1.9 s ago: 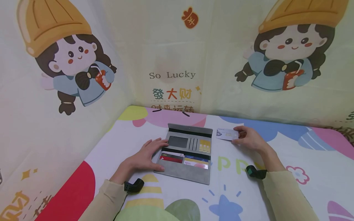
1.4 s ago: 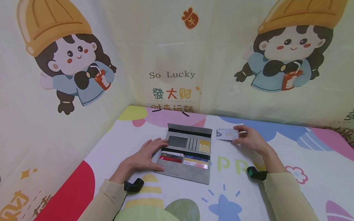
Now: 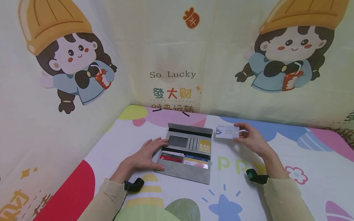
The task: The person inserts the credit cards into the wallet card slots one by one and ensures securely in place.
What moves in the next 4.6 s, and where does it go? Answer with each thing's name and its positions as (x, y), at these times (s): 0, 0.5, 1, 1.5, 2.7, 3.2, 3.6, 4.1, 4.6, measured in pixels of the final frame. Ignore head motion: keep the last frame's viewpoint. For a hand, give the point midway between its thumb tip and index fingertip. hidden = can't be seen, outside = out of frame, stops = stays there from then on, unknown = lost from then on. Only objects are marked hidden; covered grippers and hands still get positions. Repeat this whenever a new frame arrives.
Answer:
pale silver-white credit card: (227, 132) (227, 132) (225, 131) (224, 132) (218, 134) (213, 136) (210, 138) (208, 140) (207, 142)
right hand: (235, 134) (234, 134) (233, 134) (231, 134) (225, 136) (220, 138) (217, 140) (215, 143) (214, 145)

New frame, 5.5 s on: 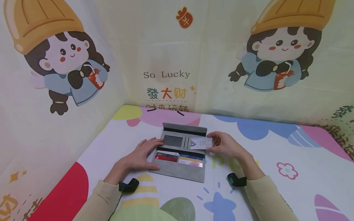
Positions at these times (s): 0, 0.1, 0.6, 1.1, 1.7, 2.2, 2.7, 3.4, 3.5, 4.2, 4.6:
right hand: (207, 145) (207, 146) (207, 146) (205, 146) (208, 148) (207, 147) (205, 146) (202, 146) (201, 146) (198, 146) (197, 145)

